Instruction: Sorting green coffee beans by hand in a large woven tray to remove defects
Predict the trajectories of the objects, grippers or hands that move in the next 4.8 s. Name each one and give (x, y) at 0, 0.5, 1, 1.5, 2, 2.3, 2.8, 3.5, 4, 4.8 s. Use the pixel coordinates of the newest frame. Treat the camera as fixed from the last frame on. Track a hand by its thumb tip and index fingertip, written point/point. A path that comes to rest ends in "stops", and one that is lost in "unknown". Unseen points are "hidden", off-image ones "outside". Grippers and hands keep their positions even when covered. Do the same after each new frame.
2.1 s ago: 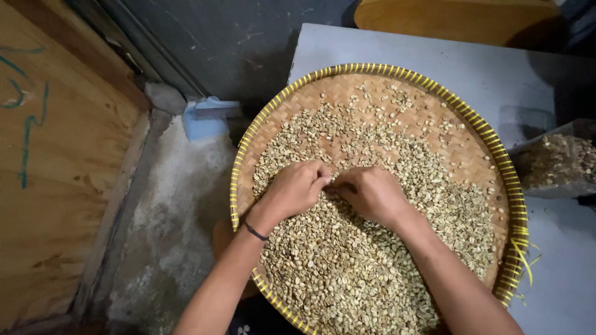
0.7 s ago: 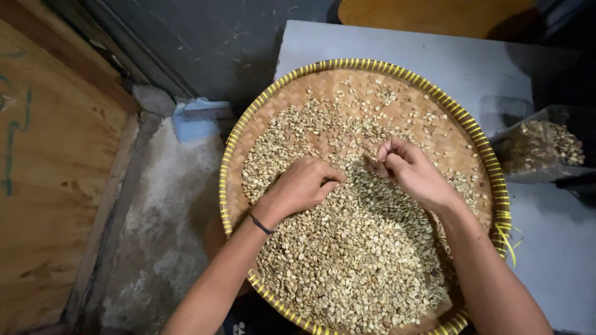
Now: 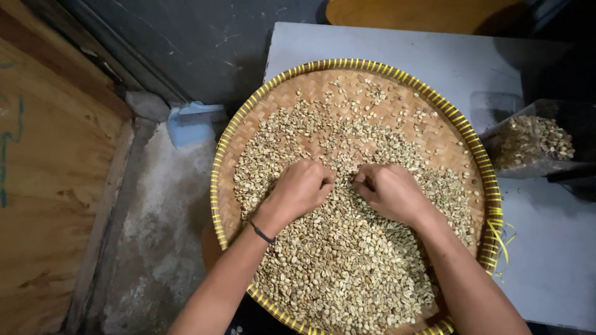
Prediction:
left hand: (329, 190)/(326, 194) (334, 190)/(327, 189) (322, 158)/(328, 161) (339, 188)/(345, 182) (325, 155)/(332, 167) (337, 176)/(344, 176) (329, 180)/(329, 182) (325, 158)/(328, 156) (324, 150)/(327, 159) (332, 177)/(337, 176)
right hand: (361, 192)/(357, 190) (366, 174)/(360, 168) (364, 172)/(366, 172) (379, 182)/(368, 186) (364, 193)/(361, 185) (380, 176)/(374, 175) (376, 162)/(364, 163) (364, 177)/(367, 173) (379, 159)/(367, 163) (361, 175)/(353, 172)

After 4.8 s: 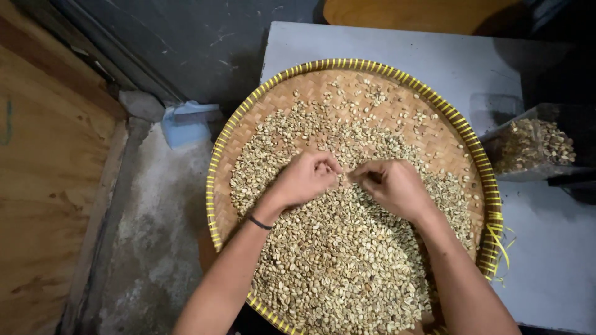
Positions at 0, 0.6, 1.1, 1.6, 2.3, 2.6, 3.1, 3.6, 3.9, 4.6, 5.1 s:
left hand: (331, 183)/(336, 182) (340, 186)/(345, 188) (351, 172)/(356, 172) (326, 140)/(326, 152) (312, 188)/(320, 183) (327, 174)/(324, 181) (343, 157)/(360, 169) (386, 170)/(394, 165) (403, 208)/(387, 169) (267, 270)/(256, 240) (249, 213)/(207, 192)
right hand: (361, 180)/(352, 177) (373, 207)/(366, 202) (383, 178)/(375, 167) (353, 186)/(342, 182) (344, 183)/(345, 182) (388, 148)/(383, 159) (369, 157)/(352, 171) (407, 153)/(380, 148) (345, 175)/(337, 187) (332, 102)/(330, 129) (414, 147)/(392, 130)

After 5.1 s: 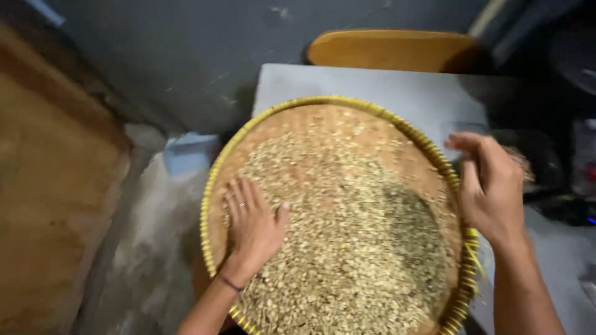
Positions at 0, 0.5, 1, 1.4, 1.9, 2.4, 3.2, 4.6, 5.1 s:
left hand: (286, 206)/(249, 180) (406, 184)/(380, 149) (379, 186)/(382, 183) (322, 190)/(323, 193) (306, 158)/(308, 157) (306, 147)/(312, 148) (305, 138)/(312, 132) (303, 110)/(311, 115) (286, 117)/(294, 125)
right hand: (472, 162)/(452, 143) (427, 175)/(415, 167) (414, 178)/(404, 167) (356, 185)/(350, 183) (324, 193)/(324, 187) (322, 198)/(326, 189) (354, 145)/(340, 146) (369, 134)/(355, 136) (332, 133)/(329, 130)

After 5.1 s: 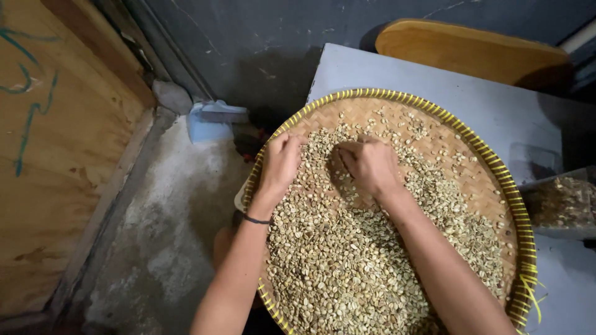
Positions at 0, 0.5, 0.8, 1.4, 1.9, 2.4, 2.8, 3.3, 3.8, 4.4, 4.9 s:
left hand: (301, 140)/(308, 148) (300, 159)/(308, 152) (317, 180)/(324, 181) (344, 164)/(342, 150) (389, 207)/(386, 213) (340, 198)/(345, 192) (333, 203)/(342, 201) (345, 230)/(350, 228) (331, 187)/(336, 192) (357, 209)/(363, 208) (359, 216)/(358, 215)
right hand: (344, 155)/(341, 152) (344, 168)/(347, 169) (365, 163)/(367, 163) (424, 172)/(420, 166) (415, 183)/(403, 176) (378, 202)/(369, 206) (359, 219)/(356, 213) (376, 217)/(369, 211) (366, 241)/(361, 233) (380, 238)/(383, 231) (387, 216)/(386, 221)

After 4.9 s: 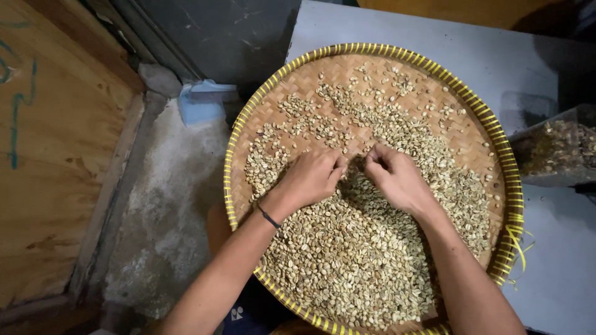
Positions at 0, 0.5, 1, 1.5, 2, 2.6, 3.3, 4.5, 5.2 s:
left hand: (339, 176)/(339, 175) (312, 153)/(319, 154) (303, 190)/(310, 189) (294, 167)/(296, 171) (289, 176)/(297, 170) (298, 175)/(296, 179) (280, 172)/(287, 171) (289, 153)/(298, 156) (254, 140)/(264, 138)
right hand: (368, 175)/(368, 180) (367, 175)/(363, 176) (343, 176)/(348, 187) (323, 177)/(316, 172) (317, 180)/(320, 179) (320, 177)/(315, 182) (329, 179)/(326, 171) (334, 170)/(330, 176) (331, 168)/(332, 174)

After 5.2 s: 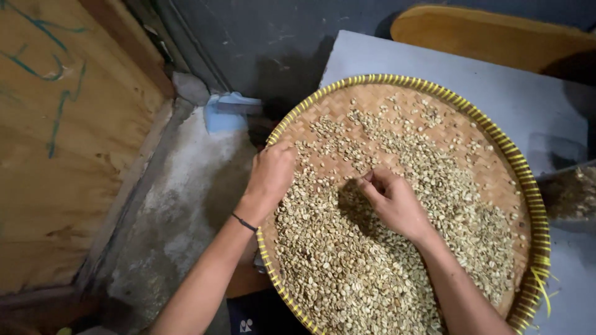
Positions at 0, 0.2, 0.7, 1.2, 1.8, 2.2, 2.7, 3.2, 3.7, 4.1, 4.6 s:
small handful of dark defective coffee beans: hidden hidden (322, 176) (384, 192) hidden hidden hidden hidden hidden hidden hidden
left hand: (286, 156)/(295, 155) (289, 156)/(291, 158) (327, 165)/(331, 170) (370, 169)/(382, 178) (531, 248)/(510, 184) (455, 219)/(447, 182) (389, 224)/(360, 180) (443, 206)/(404, 164) (441, 216)/(450, 172) (341, 180)/(350, 169) (348, 169)/(356, 166)
right hand: (359, 190)/(359, 197) (356, 194)/(357, 201) (386, 167)/(378, 178) (422, 170)/(397, 173) (426, 189)/(413, 175) (594, 164)/(577, 212) outside (477, 210)/(467, 205) (457, 201)/(455, 178) (388, 193)/(385, 184) (364, 181)/(362, 175)

